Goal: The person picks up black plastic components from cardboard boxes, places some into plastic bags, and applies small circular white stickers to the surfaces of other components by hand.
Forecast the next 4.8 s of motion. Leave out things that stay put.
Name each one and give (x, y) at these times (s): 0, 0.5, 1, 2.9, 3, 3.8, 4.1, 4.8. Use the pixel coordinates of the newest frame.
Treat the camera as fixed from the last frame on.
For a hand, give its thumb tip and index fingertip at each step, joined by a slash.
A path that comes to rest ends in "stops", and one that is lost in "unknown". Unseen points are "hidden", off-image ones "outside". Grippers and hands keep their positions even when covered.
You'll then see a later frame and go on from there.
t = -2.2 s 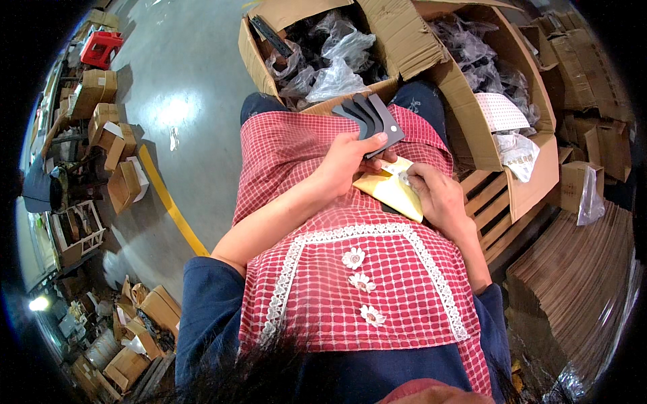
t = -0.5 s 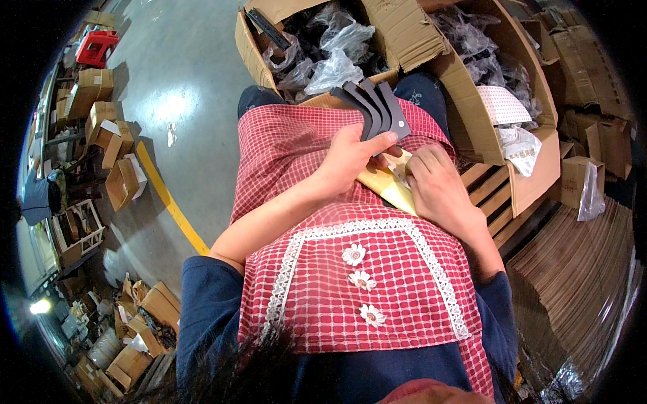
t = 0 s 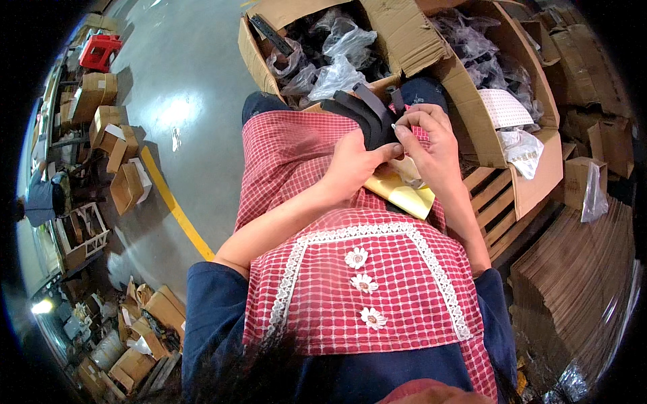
right hand: (402, 132)/(405, 127) (401, 127)/(404, 121) (398, 122)/(417, 124) (426, 179)/(427, 166) (426, 180)/(427, 168) (421, 182)/(425, 177) (421, 181)/(427, 175) (428, 182)/(428, 175)

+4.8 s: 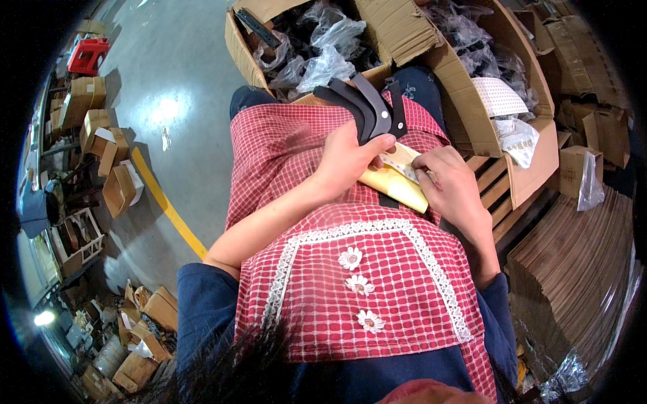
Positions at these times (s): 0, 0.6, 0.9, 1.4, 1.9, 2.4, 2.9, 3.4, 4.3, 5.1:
right hand: (422, 173)/(422, 167) (417, 175)/(420, 168) (413, 178)/(418, 171) (395, 130)/(396, 122) (384, 132)/(385, 120) (391, 136)/(390, 124) (390, 130)/(392, 124) (409, 142)/(412, 138) (411, 141)/(409, 146) (404, 148)/(405, 146)

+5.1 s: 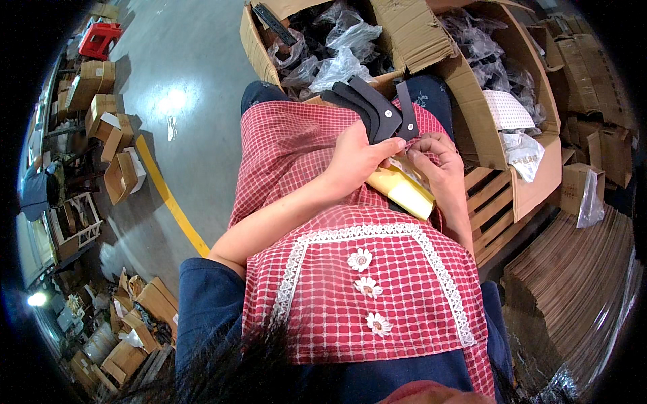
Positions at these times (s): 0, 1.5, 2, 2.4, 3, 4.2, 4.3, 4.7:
left hand: (402, 144)/(399, 136) (400, 142)/(392, 136) (402, 139)/(398, 134) (400, 137)/(397, 133) (399, 139)/(396, 132) (396, 149)/(381, 131) (395, 150)/(379, 133) (398, 145)/(386, 129)
right hand: (412, 155)/(413, 152) (420, 144)/(419, 141) (414, 149)/(411, 149) (413, 150)/(410, 150) (412, 150)/(416, 142) (394, 124)/(404, 122) (395, 123)/(405, 122) (410, 119)/(421, 120)

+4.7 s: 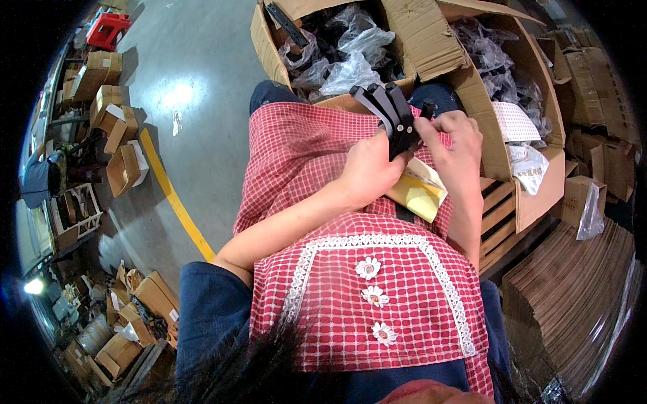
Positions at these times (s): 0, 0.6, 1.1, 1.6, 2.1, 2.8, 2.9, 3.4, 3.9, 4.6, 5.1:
bunch of curved black plastic components: (394, 116) (412, 128) (421, 130) (415, 132) (403, 125) (402, 123) (403, 124) (406, 123) (412, 126) (426, 151) (415, 141)
yellow-backed sticker sheet: (420, 191) (418, 206) (422, 206) (425, 200) (417, 199) (419, 194) (419, 194) (417, 195) (421, 198) stops
left hand: (408, 154)/(397, 137) (417, 169)/(408, 155) (417, 175)/(409, 154) (417, 167)/(407, 158) (414, 160)/(404, 153) (412, 159)/(404, 156) (413, 161)/(403, 157) (415, 162)/(404, 154) (416, 162)/(401, 154) (418, 182)/(407, 168) (419, 176)/(401, 173)
right hand: (422, 129)/(433, 130) (421, 152)/(429, 131) (428, 152)/(440, 133) (448, 147)/(453, 135) (431, 197)/(436, 180) (440, 194)/(443, 180) (442, 193)/(443, 182) (441, 195)/(440, 186) (435, 162)/(437, 151) (430, 134)/(441, 93) (416, 128)/(421, 101)

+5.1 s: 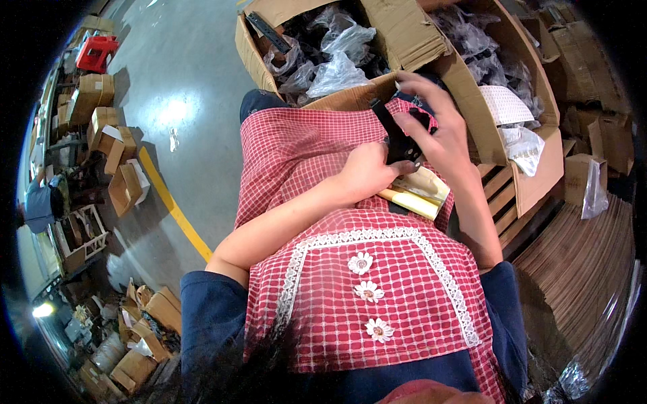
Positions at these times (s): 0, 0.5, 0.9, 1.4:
right hand: (401, 120)/(403, 92) (402, 142)/(405, 137) (399, 140)/(411, 142) (404, 135)/(422, 107)

